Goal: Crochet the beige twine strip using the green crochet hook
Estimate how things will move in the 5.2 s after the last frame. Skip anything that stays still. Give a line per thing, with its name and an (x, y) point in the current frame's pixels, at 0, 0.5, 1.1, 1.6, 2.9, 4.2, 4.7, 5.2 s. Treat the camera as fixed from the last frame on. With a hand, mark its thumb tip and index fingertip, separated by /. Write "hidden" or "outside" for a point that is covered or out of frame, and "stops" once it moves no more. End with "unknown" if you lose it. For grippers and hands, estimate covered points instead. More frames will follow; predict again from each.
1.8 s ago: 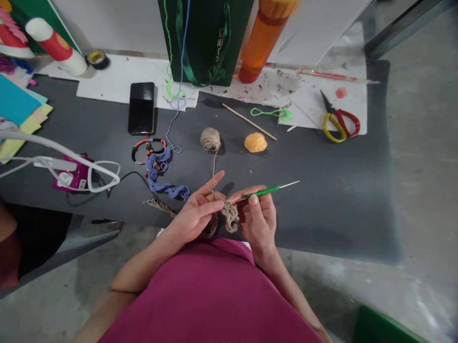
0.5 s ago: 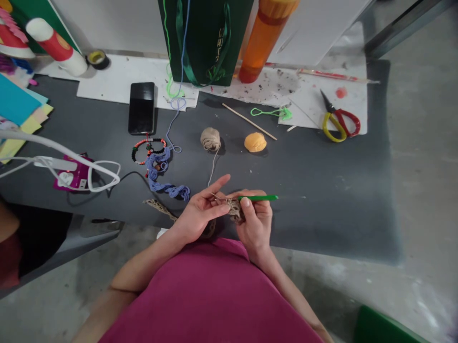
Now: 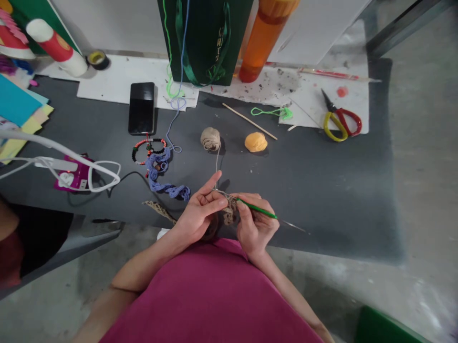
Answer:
green crochet hook: (259, 210) (271, 203) (248, 216) (267, 206) (261, 192) (261, 199) (259, 211) (271, 201)
right hand: (238, 201)/(235, 200) (254, 200)/(252, 198) (231, 205)/(226, 203) (246, 202)/(243, 199) (248, 193)/(242, 195) (245, 198)/(241, 198) (240, 202)/(236, 202) (257, 200)/(253, 198)

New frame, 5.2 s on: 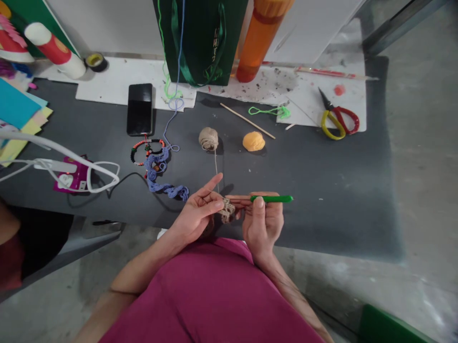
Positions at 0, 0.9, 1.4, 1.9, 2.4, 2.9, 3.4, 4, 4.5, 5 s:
green crochet hook: (269, 199) (258, 208) (267, 196) (273, 173) (254, 139) (239, 165) (256, 137) (244, 167) (249, 147) (245, 161)
beige crocheted twine strip: (226, 210) (228, 210) (224, 212) (241, 199) (226, 159) (211, 151) (219, 164) (213, 163) (221, 164) (218, 164)
left hand: (226, 203)/(224, 177) (228, 203)/(225, 178) (227, 206)/(229, 184) (241, 187)/(231, 145) (227, 155)/(224, 126) (225, 155)/(212, 126) (217, 156)/(218, 133) (216, 158)/(214, 135) stops
right hand: (256, 198)/(251, 197) (239, 202)/(234, 199) (255, 196)/(249, 197) (254, 173)/(249, 174) (237, 139)/(233, 143) (222, 154)/(220, 148) (241, 144)/(233, 149) (223, 162)/(219, 156) (233, 148)/(230, 154) (226, 157)/(223, 155)

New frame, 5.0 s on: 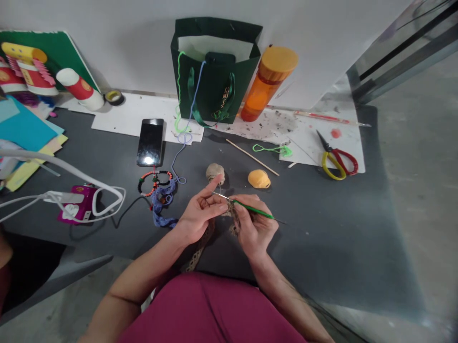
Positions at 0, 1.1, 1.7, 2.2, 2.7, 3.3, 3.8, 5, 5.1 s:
green crochet hook: (255, 211) (253, 216) (267, 203) (253, 202) (258, 210) (267, 218) (267, 205) stops
left hand: (230, 207)/(225, 178) (228, 204)/(222, 179) (227, 207)/(226, 181) (231, 209)/(228, 182) (230, 209)/(225, 179) (227, 205)/(222, 179) (225, 203)/(227, 183) (227, 205)/(226, 186) (227, 205)/(227, 188)
right hand: (236, 203)/(232, 202) (231, 207)/(227, 204) (251, 201)/(246, 200) (238, 201)/(233, 200) (238, 203)/(236, 201) (244, 210)/(238, 209) (249, 203)/(245, 201) (253, 201)/(248, 202) (255, 199)/(251, 201)

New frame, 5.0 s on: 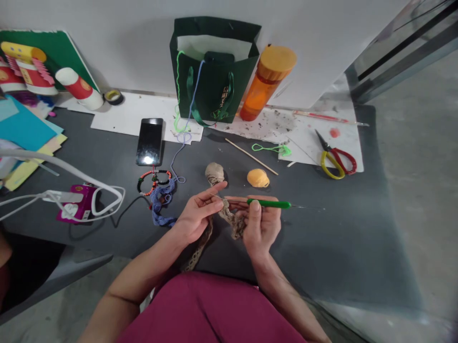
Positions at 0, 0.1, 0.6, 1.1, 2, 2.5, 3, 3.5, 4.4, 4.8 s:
green crochet hook: (268, 203) (268, 201) (257, 206) (259, 208) (259, 205) (258, 200) (270, 202) (262, 210) (252, 218) (266, 203)
left hand: (226, 203)/(225, 185) (226, 203)/(226, 187) (228, 207)/(223, 184) (226, 206)/(224, 181) (231, 212)/(218, 174) (228, 210)/(228, 183) (227, 203)/(224, 181) stops
right hand: (252, 199)/(247, 201) (253, 197)/(250, 200) (235, 202)/(231, 201) (240, 203)/(235, 201) (240, 203)/(234, 201) (239, 199)/(236, 200) (252, 202)/(246, 202) (241, 206)/(238, 201) (232, 206)/(228, 204) (251, 199)/(245, 199)

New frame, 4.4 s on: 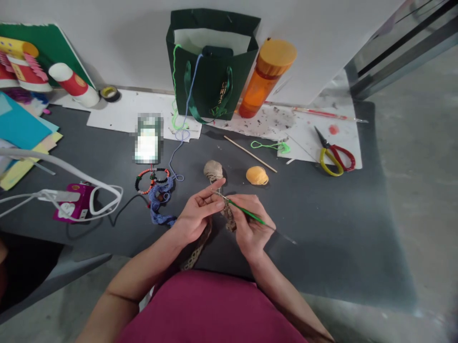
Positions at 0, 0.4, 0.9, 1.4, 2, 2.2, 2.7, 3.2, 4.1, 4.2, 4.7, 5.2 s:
green crochet hook: (251, 215) (265, 201) (264, 193) (254, 205) (256, 207) (263, 204) (255, 191) (257, 202) (258, 209) (258, 207) (265, 191) (248, 223)
beige crocheted twine strip: (226, 212) (225, 211) (225, 210) (225, 213) (220, 213) (220, 212) (219, 216) (230, 209) (231, 207) (232, 208) (230, 211) (211, 217)
left hand: (227, 204)/(225, 182) (226, 202)/(223, 182) (226, 202)/(226, 186) (227, 203)/(223, 181) (224, 202)/(224, 182) (225, 202)/(225, 183) (227, 208)/(231, 192) (229, 207)/(219, 176) (228, 206)/(211, 167) (229, 208)/(217, 170) (227, 207)/(228, 181) (226, 204)/(226, 180)
right hand: (231, 203)/(227, 202) (249, 197)/(244, 197) (253, 192)/(247, 196) (234, 201)/(227, 199) (236, 203)/(233, 199) (245, 200)/(242, 200) (248, 191)/(240, 194) (239, 197)/(233, 197) (237, 200)/(238, 199) (238, 200)/(239, 200) (252, 193)/(244, 197) (227, 209)/(224, 205)

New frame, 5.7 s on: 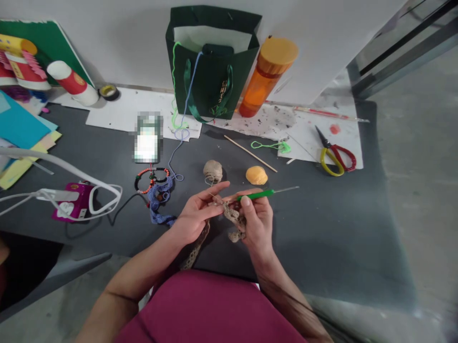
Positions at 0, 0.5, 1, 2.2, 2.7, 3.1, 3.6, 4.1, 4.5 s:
green crochet hook: (258, 195) (251, 218) (266, 200) (260, 205) (252, 193) (258, 193) (268, 200) (244, 222) (264, 207)
beige crocheted twine strip: (228, 212) (227, 211) (226, 209) (223, 212) (222, 210) (229, 208) (226, 212) (214, 217) (215, 217)
right hand: (242, 195)/(237, 196) (231, 205)/(227, 203) (251, 198)/(245, 198) (239, 202)/(234, 199) (241, 194)/(236, 196) (244, 193)/(238, 195) (250, 202)/(246, 203) (226, 207)/(221, 205) (243, 204)/(239, 200)

